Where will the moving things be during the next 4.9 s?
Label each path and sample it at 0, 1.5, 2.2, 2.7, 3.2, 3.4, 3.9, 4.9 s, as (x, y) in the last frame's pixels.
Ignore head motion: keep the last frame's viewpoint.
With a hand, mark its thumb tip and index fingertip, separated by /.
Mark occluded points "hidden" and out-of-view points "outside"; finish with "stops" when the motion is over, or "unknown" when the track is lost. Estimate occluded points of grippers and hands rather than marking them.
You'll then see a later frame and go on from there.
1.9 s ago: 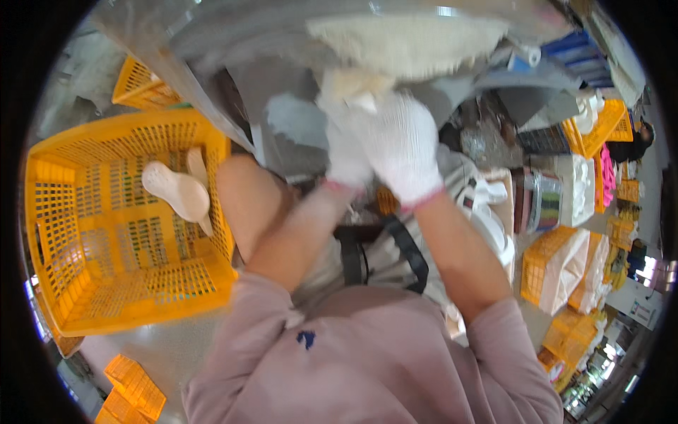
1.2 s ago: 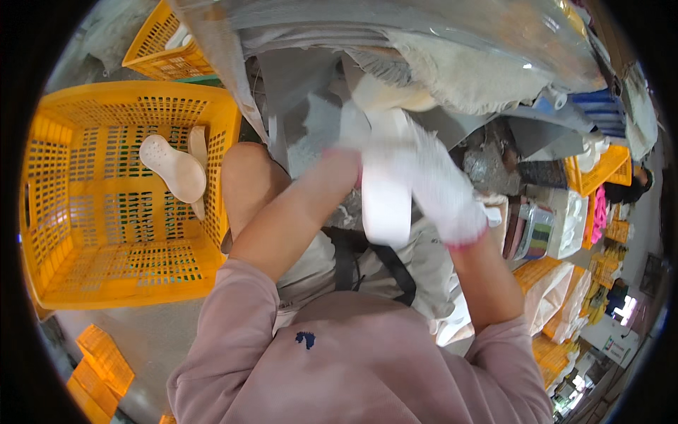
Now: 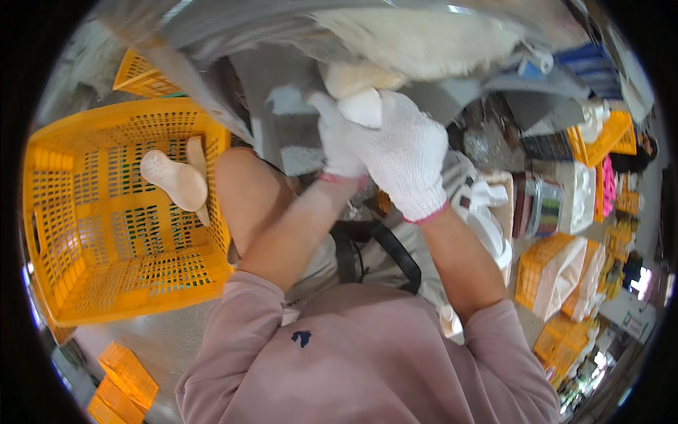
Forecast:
white shoe sole: (361, 110) (452, 196) hidden hidden hidden hidden hidden hidden
white shoe sole: (175, 180) (175, 180) (178, 177) (214, 176) (456, 173) (473, 155) (383, 91) (362, 142)
left hand: (328, 87)/(364, 82) (368, 101)/(380, 127) (161, 180)/(160, 198) (228, 192)/(230, 166) (435, 128)/(441, 121) (437, 100)/(444, 92) (348, 96)/(330, 102) (370, 119)/(354, 113)
right hand: (346, 135)/(369, 111) (463, 240)/(466, 226) (484, 205)/(481, 211) (366, 214)/(373, 163) (456, 257)/(480, 232) (480, 220)/(511, 188) (435, 98)/(438, 94) (417, 76)/(427, 74)

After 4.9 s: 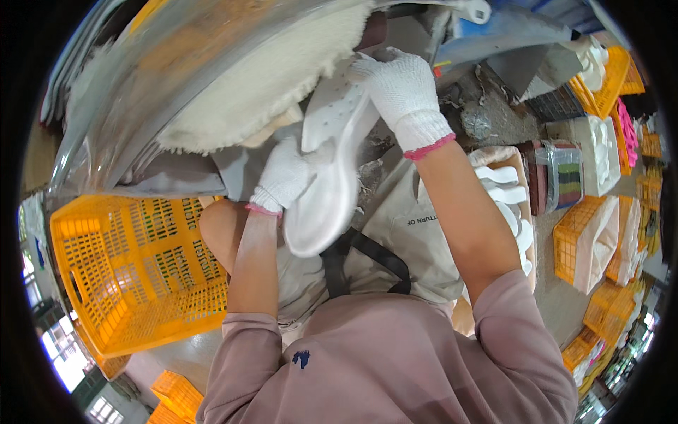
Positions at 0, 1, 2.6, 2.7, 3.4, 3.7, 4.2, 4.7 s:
white shoe sole: (333, 159) (310, 161) (298, 149) (294, 143) (312, 186) (332, 167) (360, 198) (330, 189)
left hand: (326, 139)/(316, 134) (304, 110)/(325, 108) (292, 106)/(312, 91) (288, 105)/(308, 91) (303, 113)/(319, 103) (336, 123)/(328, 109) (298, 125)/(324, 110) (324, 125)/(321, 110)
right hand: (356, 82)/(373, 73) (327, 182)/(322, 155) (303, 194)/(308, 160) (298, 187)/(297, 151) (280, 177)/(301, 156) (336, 234)/(350, 207) (423, 268)/(425, 239) (373, 208)/(359, 205)

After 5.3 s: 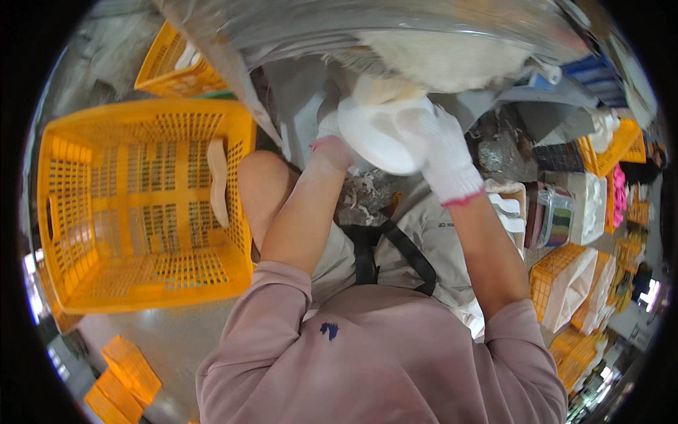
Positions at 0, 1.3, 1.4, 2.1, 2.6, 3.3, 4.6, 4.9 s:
white shoe sole: (218, 181) (225, 173) (203, 179) (464, 187) (471, 138) (391, 122) (464, 134) (410, 158)
left hand: (350, 89)/(359, 85) (225, 188)/(216, 193) (198, 190)/(194, 197) (451, 141)/(458, 137) (441, 95)/(452, 91) (376, 120)/(356, 116) (453, 94)/(446, 93) (382, 106)/(426, 117)
right hand: (401, 133)/(398, 116) (517, 263)/(515, 275) (510, 232)/(508, 240) (477, 259)/(497, 236) (495, 187)/(508, 165) (454, 92)/(454, 92) (456, 180)/(468, 131) (433, 214)/(424, 185)

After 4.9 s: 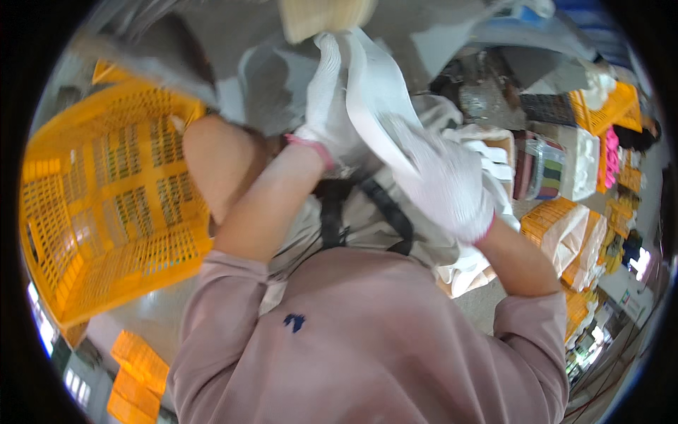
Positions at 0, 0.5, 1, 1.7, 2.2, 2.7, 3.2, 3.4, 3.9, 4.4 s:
white shoe sole: (376, 101) (342, 64) (350, 110) (361, 129) (354, 113) (338, 65) (353, 82) (352, 83) (343, 80) (347, 68)
left hand: (330, 44)/(387, 53) (335, 38)/(346, 42) (334, 30)/(348, 30) (298, 67)/(366, 92) (311, 49)/(361, 49) (307, 36)/(345, 31) (334, 41)/(346, 35) (321, 33)/(332, 29) (339, 43)/(357, 40) (321, 32)/(328, 24)
right hand: (400, 163)/(386, 129) (338, 85)/(347, 70) (319, 111)/(318, 71) (359, 200)/(378, 130) (346, 197)/(367, 152) (326, 91)/(353, 57) (347, 161)/(358, 103) (333, 126)/(335, 103) (363, 108)/(382, 63) (362, 61)/(367, 44)

